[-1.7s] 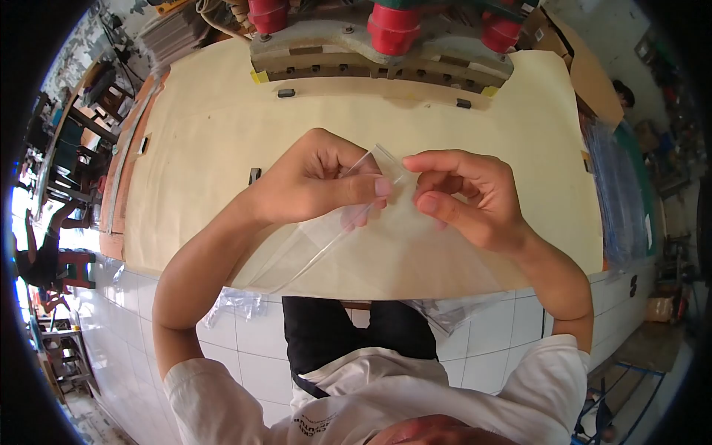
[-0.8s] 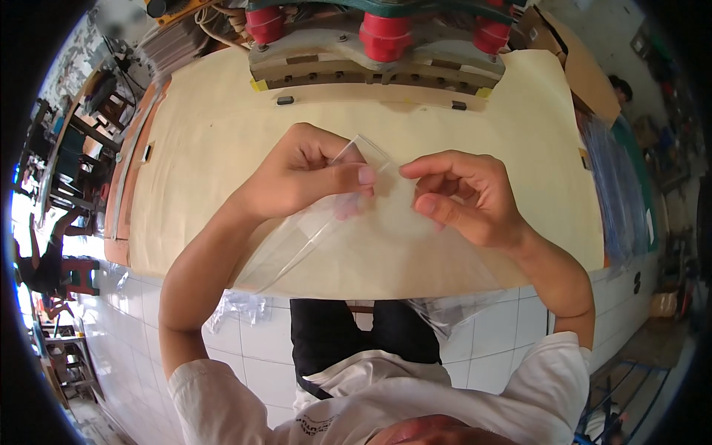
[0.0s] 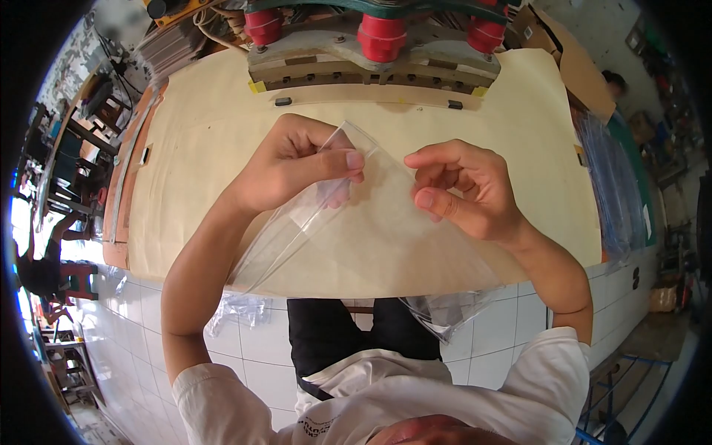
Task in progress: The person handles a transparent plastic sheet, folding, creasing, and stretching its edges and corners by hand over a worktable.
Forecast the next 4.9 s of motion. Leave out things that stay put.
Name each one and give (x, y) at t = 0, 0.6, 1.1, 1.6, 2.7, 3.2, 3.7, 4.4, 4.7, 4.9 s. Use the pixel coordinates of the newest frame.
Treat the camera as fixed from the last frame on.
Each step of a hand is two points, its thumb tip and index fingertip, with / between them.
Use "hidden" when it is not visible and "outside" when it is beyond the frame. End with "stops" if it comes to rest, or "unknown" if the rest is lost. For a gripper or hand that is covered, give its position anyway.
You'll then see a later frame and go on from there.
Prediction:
transparent plastic sheet: (369, 239) (369, 240) (375, 245) (368, 245) (367, 244) (367, 244) (365, 245) (368, 246) (369, 252) (365, 257)
right hand: (423, 199)/(411, 167) (417, 192)/(418, 176) (417, 174)/(408, 188) (449, 139)/(440, 156) (445, 152)/(446, 171) (424, 170)/(423, 171) (434, 168)/(437, 172) (417, 168)/(429, 178) (492, 204)/(494, 229) unknown

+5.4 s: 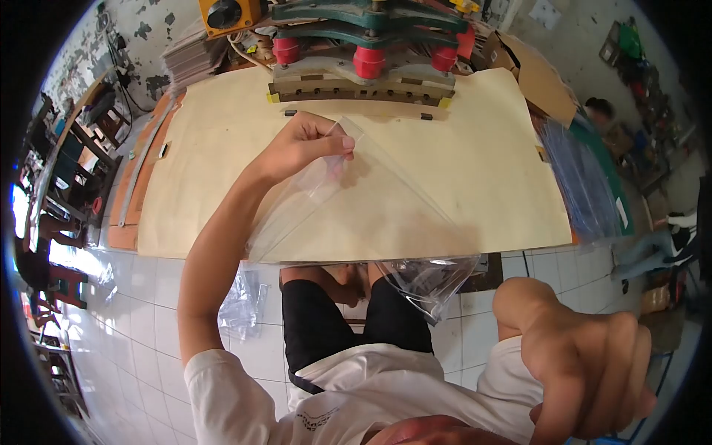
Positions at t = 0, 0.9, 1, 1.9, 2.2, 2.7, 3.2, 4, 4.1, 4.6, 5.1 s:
transparent plastic sheet: (358, 215) (348, 193) (351, 188) (378, 180) (372, 180) (360, 186) (351, 188) (348, 183) (348, 184) (353, 185) (358, 183)
left hand: (350, 145)/(344, 160) (314, 112)/(313, 129) (309, 110)/(311, 127) (329, 117)/(332, 128) (327, 103)/(330, 114) (338, 129)/(341, 137) (346, 140)/(347, 147) (344, 140)/(343, 149) (342, 142)/(343, 150) (339, 137)/(341, 143) (331, 125)/(330, 135)

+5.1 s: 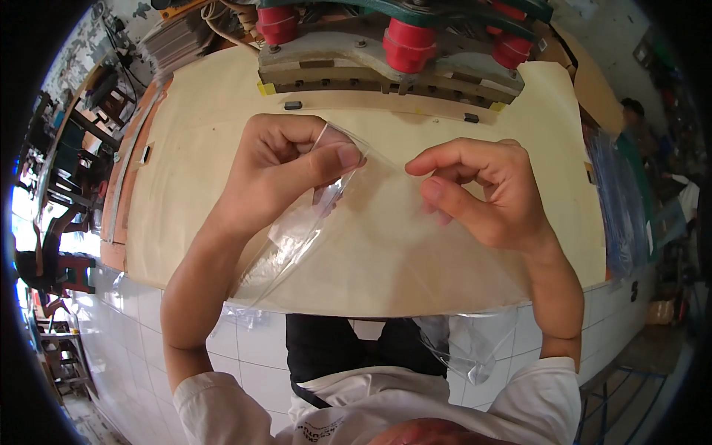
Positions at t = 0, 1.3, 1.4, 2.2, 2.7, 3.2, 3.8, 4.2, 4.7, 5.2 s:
transparent plastic sheet: (387, 254) (375, 254) (376, 255) (375, 258) (369, 258) (373, 259) (382, 264) (419, 268) (429, 264) (414, 262)
left hand: (346, 155)/(345, 167) (349, 158)/(348, 169) (349, 156)/(348, 167) (355, 159)/(352, 172) (343, 169)/(343, 174) (340, 161)/(339, 169) (301, 128)/(312, 137) (287, 128)/(297, 137) (298, 135)/(318, 140) (298, 127)/(300, 139)
right hand: (433, 190)/(421, 176) (464, 155)/(466, 169) (450, 161)/(452, 172) (430, 178)/(432, 176) (446, 174)/(456, 173) (459, 143)/(450, 169) (475, 264)/(482, 255) (507, 221)/(515, 225) (511, 202)/(505, 216) (534, 257)/(528, 236)

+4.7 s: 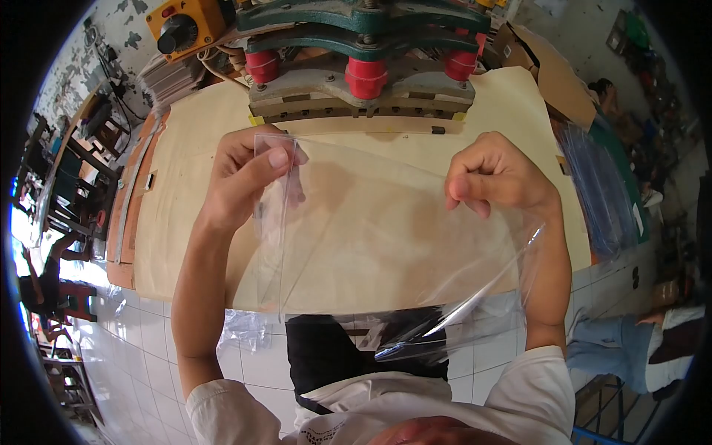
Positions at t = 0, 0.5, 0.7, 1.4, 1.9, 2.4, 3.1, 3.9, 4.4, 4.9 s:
transparent plastic sheet: (389, 247) (379, 248) (378, 242) (395, 237) (395, 236) (392, 225) (383, 226) stops
left hand: (282, 156)/(298, 160) (282, 151)/(285, 160) (254, 139)/(259, 149) (231, 138)/(236, 149) (228, 136)/(233, 148) (254, 147)/(260, 159) (243, 154)/(247, 165) (253, 154)/(258, 164) (252, 174)/(262, 173) (252, 183)/(262, 179)
right hand: (454, 190)/(457, 206) (484, 234)/(483, 221) (494, 190)/(498, 191) (502, 157)/(503, 151) (503, 154)/(507, 148) (517, 110)/(511, 116) (549, 132)/(549, 139) (517, 143)/(508, 145) (540, 130)/(534, 138) (541, 130)/(535, 138)

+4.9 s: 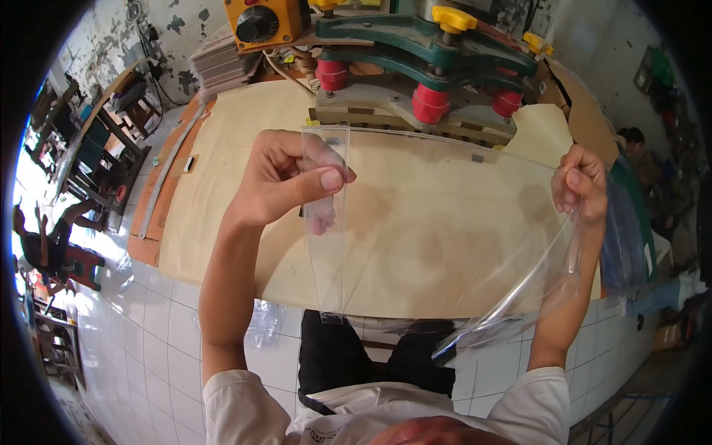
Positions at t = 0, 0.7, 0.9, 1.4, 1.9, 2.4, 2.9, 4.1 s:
transparent plastic sheet: (439, 238) (441, 238) (440, 238) (440, 237) (434, 242) (408, 281) stops
left hand: (335, 182)/(340, 180) (333, 178)/(339, 178) (332, 176)/(337, 173) (337, 171)/(345, 167) (363, 167)/(364, 167) (392, 238)/(395, 239) (396, 235)/(394, 232) (395, 234)/(393, 228)
right hand: (572, 170)/(566, 177) (573, 171)/(567, 177) (573, 171)/(566, 177) (574, 172)/(569, 176) (561, 178)/(552, 182) (443, 226)/(434, 233) (440, 221)/(430, 241) (436, 219)/(432, 241)

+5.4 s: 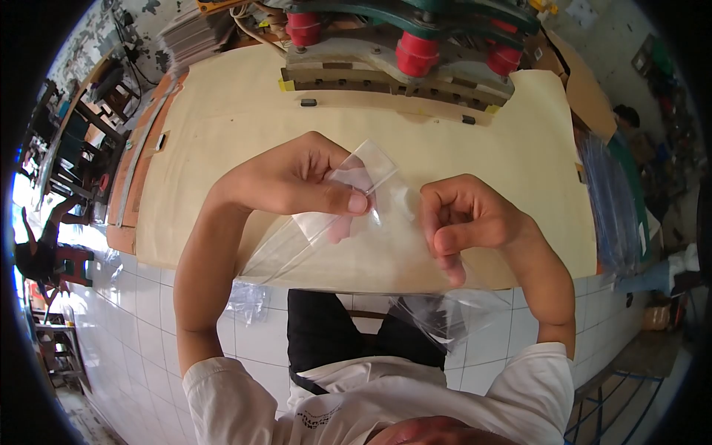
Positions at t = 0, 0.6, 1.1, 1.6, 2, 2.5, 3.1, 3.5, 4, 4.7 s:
transparent plastic sheet: (384, 254) (381, 250) (380, 245) (381, 245) (379, 244) (379, 243) (358, 310) (368, 355) (398, 320) (424, 217)
left hand: (360, 210)/(363, 207) (372, 184)/(369, 197) (374, 188)/(372, 204) unknown
right hand: (439, 245)/(440, 239) (434, 219)/(423, 191) (429, 217)/(412, 157) (430, 221)/(409, 160) (431, 224)/(408, 162) (424, 201)/(406, 164) (480, 321)/(478, 293) (512, 315)/(499, 306) (577, 203)/(558, 207) (545, 135)/(538, 136)

